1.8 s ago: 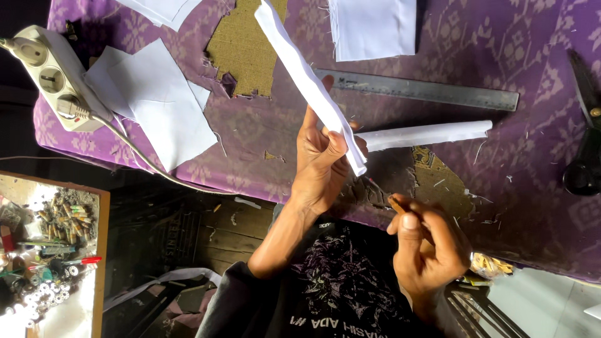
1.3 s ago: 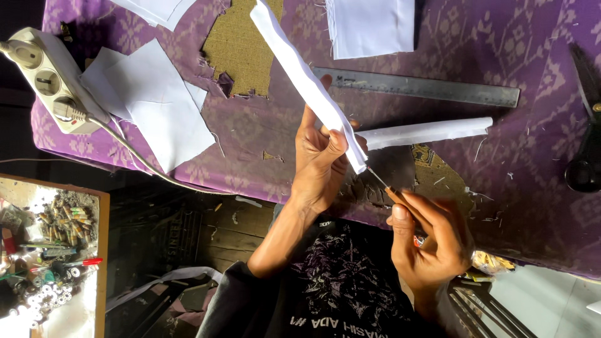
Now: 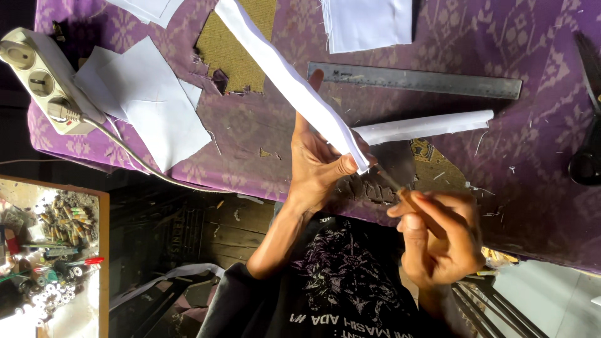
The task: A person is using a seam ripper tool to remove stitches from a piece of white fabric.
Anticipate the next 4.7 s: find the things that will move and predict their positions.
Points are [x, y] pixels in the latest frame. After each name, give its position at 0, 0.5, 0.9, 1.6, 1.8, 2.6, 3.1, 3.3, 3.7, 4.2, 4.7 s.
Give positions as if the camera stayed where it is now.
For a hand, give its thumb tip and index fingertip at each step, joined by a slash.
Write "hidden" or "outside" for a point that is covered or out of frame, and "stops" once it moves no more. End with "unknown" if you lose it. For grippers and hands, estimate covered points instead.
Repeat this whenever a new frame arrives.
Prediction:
folded white fabric strip: [295, 88] [299, 91] [301, 91] [293, 82] [318, 82] [352, 108] [353, 113] [357, 113] [352, 120] [337, 130] [336, 136]
seam ripper with wooden handle: [406, 197] [396, 192] [395, 192] [400, 187] [404, 188] [412, 191] [413, 195] [417, 195] [439, 205] [431, 174] [410, 172]
left hand: [356, 163]/[311, 78] [364, 162]/[316, 77] [364, 161]/[315, 78] [380, 161]/[314, 82] [389, 166]/[331, 82] [408, 175]/[363, 87] [410, 185]/[374, 95] [417, 187]/[381, 94] [409, 172]/[381, 133] [392, 151]/[374, 140] [394, 160]/[370, 148]
right hand: [418, 214]/[412, 195] [409, 206]/[406, 197] [407, 203]/[404, 196] [404, 197]/[406, 177] [403, 200]/[406, 182] [414, 197]/[415, 185] [415, 203]/[416, 191] [420, 202]/[420, 189] [415, 192]/[425, 177] [440, 183]/[435, 159] [417, 196]/[414, 176]

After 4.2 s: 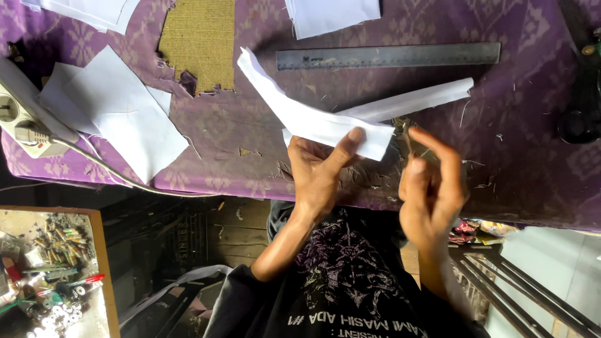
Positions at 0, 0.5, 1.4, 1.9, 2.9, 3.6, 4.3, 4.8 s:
folded white fabric strip: [308, 119] [307, 125] [308, 131] [308, 135] [313, 132] [318, 133] [314, 118] [319, 120]
seam ripper with wooden handle: [410, 153] [387, 154] [389, 152] [390, 163] [400, 176] [409, 165] [406, 168] [409, 171]
left hand: [367, 134]/[349, 125] [368, 143]/[345, 133] [373, 145]/[351, 141] [372, 149]/[357, 143] [380, 152]/[361, 142] [393, 145]/[372, 146] [378, 149]/[359, 115] [380, 151]/[360, 120]
right hand: [420, 162]/[413, 137] [397, 178]/[392, 157] [396, 173]/[390, 154] [398, 180]/[396, 162] [408, 186]/[404, 174] [420, 171]/[413, 158] [408, 170]/[414, 161] [406, 172]/[414, 166]

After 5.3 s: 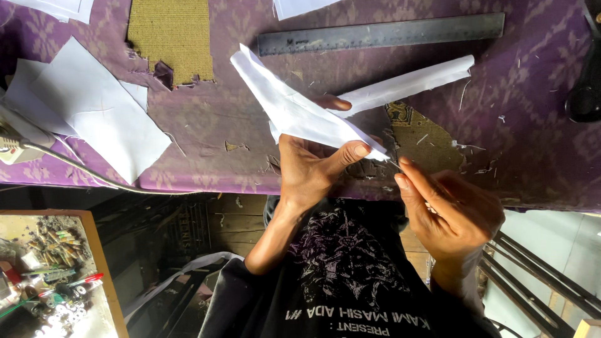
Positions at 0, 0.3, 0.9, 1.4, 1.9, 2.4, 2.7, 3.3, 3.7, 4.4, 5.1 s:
folded white fabric strip: [300, 115] [302, 116] [303, 110] [300, 128] [302, 139] [300, 140] [298, 142] [296, 145] [301, 134] [323, 165] [319, 168]
seam ripper with wooden handle: [402, 169] [397, 169] [395, 166] [393, 191] [395, 200] [401, 212] [395, 205] [395, 191] [425, 180] [403, 186] [400, 179]
left hand: [364, 144]/[344, 111] [368, 145]/[353, 120] [378, 156]/[358, 103] [380, 171]/[356, 111] [369, 178]/[343, 100] [370, 177]/[344, 103] [368, 177]/[343, 103] [372, 176]/[345, 103] [382, 158]/[337, 99] [380, 174]/[367, 149] [377, 171]/[365, 136]
right hand: [399, 170]/[406, 164] [395, 170]/[400, 164] [396, 175]/[401, 165] [388, 191]/[400, 190] [393, 202]/[404, 199] [402, 210]/[416, 208] [393, 206]/[401, 205] [387, 198]/[398, 196] [423, 189]/[420, 181] [412, 199]/[410, 182] [413, 189]/[409, 174]

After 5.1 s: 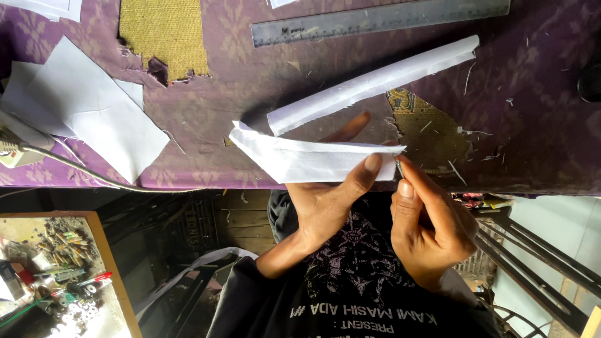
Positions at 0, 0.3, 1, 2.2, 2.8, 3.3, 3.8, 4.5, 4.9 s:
folded white fabric strip: [315, 161] [315, 161] [303, 153] [311, 120] [319, 88] [321, 66] [306, 71] [296, 78] [297, 75]
seam ripper with wooden handle: [399, 169] [400, 171] [396, 170] [432, 149] [401, 136] [387, 132] [366, 135] [380, 135] [368, 144]
left hand: [375, 161]/[362, 125] [373, 162]/[360, 122] [373, 155]/[363, 128] [379, 157]/[341, 83] [375, 151]/[329, 55] [355, 149]/[347, 131] [335, 150]/[333, 141] [337, 148]/[334, 143] [338, 149]/[336, 146]
right hand: [413, 179]/[409, 163] [409, 182]/[405, 162] [405, 186]/[402, 165] [425, 164]/[415, 167] [382, 158]/[381, 165] [361, 137]/[357, 142] [342, 140]/[346, 140] [351, 141]/[348, 139] [353, 137]/[349, 138]

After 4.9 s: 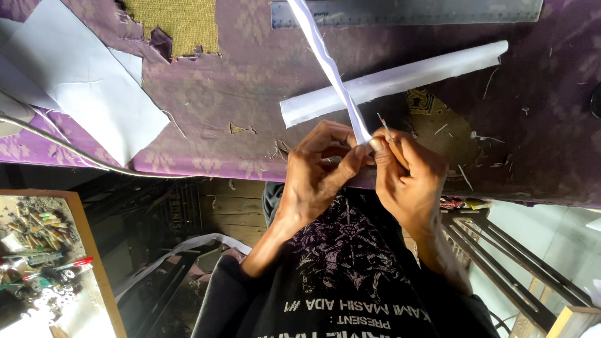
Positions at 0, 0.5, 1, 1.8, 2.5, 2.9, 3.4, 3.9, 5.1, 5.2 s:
folded white fabric strip: [329, 68] [338, 71] [339, 70] [353, 69] [355, 73] [355, 80] [347, 85] stops
seam ripper with wooden handle: [394, 146] [379, 170] [391, 163] [392, 168] [392, 170] [402, 180] [398, 178] [404, 176] [413, 184] [416, 185]
left hand: [371, 151]/[364, 147] [368, 149]/[363, 140] [373, 154]/[367, 141] [376, 154]/[377, 151] [372, 149]/[358, 117] [386, 157]/[353, 113] [389, 164]/[362, 121] [393, 161]/[366, 119] [392, 161]/[376, 113] [397, 162]/[377, 112]
right hand: [378, 138]/[374, 139] [395, 181]/[379, 176] [392, 172]/[386, 159] [398, 180]/[386, 174] [402, 177]/[377, 174] [406, 185]/[387, 186] [404, 183]/[394, 175] [408, 177]/[394, 175] [407, 181]/[412, 174] [405, 180]/[411, 170]

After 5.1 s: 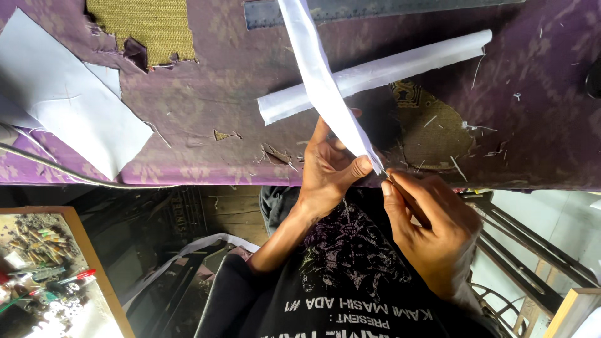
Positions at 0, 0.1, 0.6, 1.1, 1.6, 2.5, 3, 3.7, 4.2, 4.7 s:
folded white fabric strip: [322, 88] [324, 88] [321, 86] [327, 87] [313, 93] [318, 94] [332, 92] [330, 98] [332, 99] [326, 101]
left hand: [372, 161]/[355, 112] [377, 162]/[356, 111] [384, 164]/[376, 122] [388, 169]/[381, 146] [368, 159]/[374, 151] [378, 167]/[380, 162] [378, 158]/[379, 146] [376, 166]/[378, 150] [374, 153]/[373, 146] [375, 164]/[375, 158]
right hand: [388, 182]/[392, 174] [387, 180]/[391, 170] [390, 172]/[396, 162] [402, 169]/[397, 168] [382, 189]/[394, 178] [392, 174]/[385, 171] [393, 178]/[389, 178] [392, 176]/[384, 179] [391, 173]/[381, 176] [383, 172]/[374, 181]

